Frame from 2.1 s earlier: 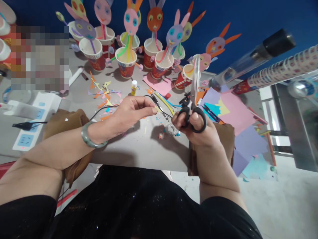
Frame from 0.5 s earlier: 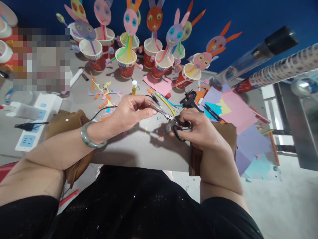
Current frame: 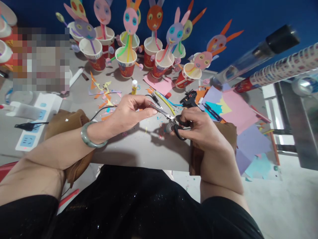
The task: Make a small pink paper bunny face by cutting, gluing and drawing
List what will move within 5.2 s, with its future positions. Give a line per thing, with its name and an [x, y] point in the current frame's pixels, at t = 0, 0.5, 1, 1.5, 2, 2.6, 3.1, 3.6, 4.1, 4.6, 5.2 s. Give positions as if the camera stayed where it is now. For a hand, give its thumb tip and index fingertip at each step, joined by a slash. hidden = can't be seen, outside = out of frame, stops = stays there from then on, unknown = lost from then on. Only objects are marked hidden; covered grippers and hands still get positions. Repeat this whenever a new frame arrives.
black-handled scissors: [172, 119] [168, 118] [163, 117] [162, 117] [161, 116] [160, 115] [160, 114] [174, 120] [175, 124] [176, 125] [177, 125]
small yellow paper piece: [157, 110] [157, 105] [156, 104] [156, 104] [156, 103] [154, 102] [153, 101] [156, 111] [154, 118] [155, 119] [155, 120]
left hand: [158, 111]/[155, 114] [159, 106]/[153, 108] [158, 103]/[153, 105] [157, 102]/[152, 106] [156, 103]/[152, 107] [155, 101]/[151, 105] [155, 101]/[151, 105] [156, 114]/[155, 113] [154, 120]/[154, 120] [152, 120]/[153, 123] [153, 122]/[153, 124]
right hand: [174, 127]/[190, 127] [161, 139]/[169, 129] [155, 136]/[162, 132] [152, 136]/[162, 133] [151, 135]/[162, 133] [148, 132]/[164, 130] [147, 130]/[160, 131] [167, 134]/[185, 127] [176, 132]/[191, 130] [177, 132]/[193, 130] [177, 131]/[194, 130]

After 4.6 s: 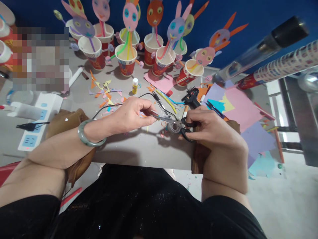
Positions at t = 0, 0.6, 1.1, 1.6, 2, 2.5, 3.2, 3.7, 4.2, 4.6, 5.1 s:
black-handled scissors: [178, 123] [179, 123] [173, 117] [173, 117] [175, 118] [175, 117] [175, 117] [175, 116] [175, 117] stops
small yellow paper piece: [156, 118] [156, 119] [155, 105] [155, 106] [157, 108] [157, 108] [157, 108] [158, 108] [157, 108] [157, 110] [157, 111]
left hand: [154, 118]/[154, 121] [154, 120]/[154, 122] [159, 106]/[155, 107] [157, 108]/[156, 107] [158, 109]/[157, 108] [158, 109]/[157, 109] [159, 109]/[156, 111] [162, 109]/[155, 112] [159, 109]/[157, 110] stops
right hand: [179, 131]/[196, 129] [179, 129]/[196, 128] [166, 131]/[185, 122] [168, 131]/[188, 126] [173, 127]/[189, 126] [173, 128]/[190, 126] [175, 125]/[191, 126] [174, 123]/[192, 124] [171, 127]/[192, 123] [173, 126]/[190, 125] [175, 127]/[191, 127]

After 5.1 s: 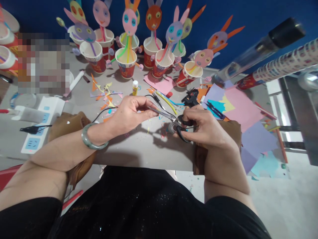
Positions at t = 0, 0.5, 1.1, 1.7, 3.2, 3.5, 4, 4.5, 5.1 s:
black-handled scissors: [176, 120] [176, 120] [176, 119] [175, 118] [143, 141] stops
small yellow paper piece: [158, 113] [158, 114] [158, 113] [159, 112] [153, 99] [153, 99] [155, 103] stops
left hand: [159, 113]/[158, 113] [159, 114]/[158, 115] [159, 114]/[156, 116] [160, 111]/[157, 114] [159, 101]/[151, 105] [157, 100]/[152, 107] [155, 105]/[153, 107] [153, 105]/[152, 109] [155, 102]/[151, 108]
right hand: [176, 128]/[191, 127] [177, 128]/[191, 128] [176, 127]/[193, 127] [174, 125]/[191, 125] [156, 102]/[156, 101] [157, 102]/[156, 103] [157, 103]/[156, 107] [157, 104]/[157, 109] [154, 105]/[156, 105]

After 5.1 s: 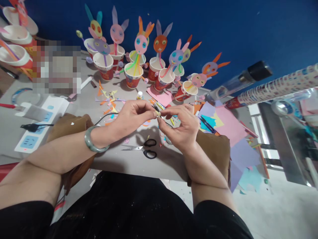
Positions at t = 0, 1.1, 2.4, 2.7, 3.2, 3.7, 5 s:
left hand: [160, 113]/[155, 117] [160, 114]/[157, 117] [161, 118]/[158, 122] [162, 118]/[159, 122] [161, 119]/[161, 122] [162, 118]/[160, 122] [159, 118]/[157, 121]
right hand: [158, 116]/[161, 116] [161, 115]/[161, 118] [159, 120]/[160, 119] [160, 120]/[162, 121] [162, 117]/[164, 119] [162, 116]/[166, 119] [158, 117]/[162, 120]

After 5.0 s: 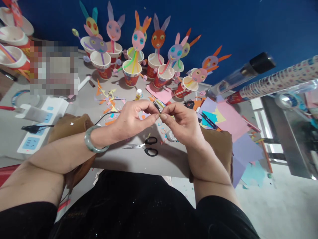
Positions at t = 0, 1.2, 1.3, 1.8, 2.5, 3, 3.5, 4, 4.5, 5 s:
black-handled scissors: [144, 145] [144, 145] [144, 145] [144, 145] [143, 147] [179, 139] [188, 143] stops
small yellow paper piece: [160, 115] [159, 114] [159, 114] [158, 110] [158, 108] [158, 108] [161, 116] [162, 118] [162, 120] [162, 121]
left hand: [158, 115]/[157, 119] [157, 116]/[157, 118] [158, 114]/[156, 117] [159, 111]/[156, 114] [158, 108]/[155, 112] [160, 109]/[156, 112] [160, 117]/[157, 120] [160, 119]/[158, 121] [160, 120]/[158, 122] [160, 121]/[159, 123]
right hand: [157, 114]/[162, 117] [157, 114]/[160, 117] [158, 112]/[161, 116] [155, 153]/[155, 145] [155, 147]/[156, 143] [181, 144]/[192, 141] [190, 153]/[207, 149] [192, 150]/[208, 150] [194, 149]/[210, 151] [195, 149]/[212, 152]

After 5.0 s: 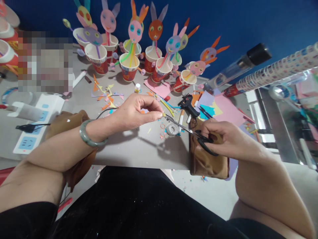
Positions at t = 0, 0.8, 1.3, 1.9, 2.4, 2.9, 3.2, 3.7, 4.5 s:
black-handled scissors: [193, 132] [193, 132] [193, 131] [191, 131] [190, 130] [175, 140] [163, 141] stops
small yellow paper piece: [163, 114] [164, 115] [164, 114] [164, 114] [164, 114] [161, 105] [151, 87] [150, 87] [160, 110]
left hand: [161, 115]/[160, 117] [162, 115]/[160, 117] [161, 115]/[160, 117] [161, 114]/[159, 116] [161, 115]/[159, 116] [160, 106]/[158, 108] [151, 86]/[150, 89] [154, 87]/[148, 90] [161, 111]/[158, 114]
right hand: [196, 141]/[213, 143] [198, 139]/[214, 142] [200, 139]/[215, 143] [198, 138]/[213, 141] [193, 141]/[210, 140] [181, 147]/[190, 145] [167, 146]/[170, 141] [201, 120]/[200, 118] [209, 106]/[210, 105]

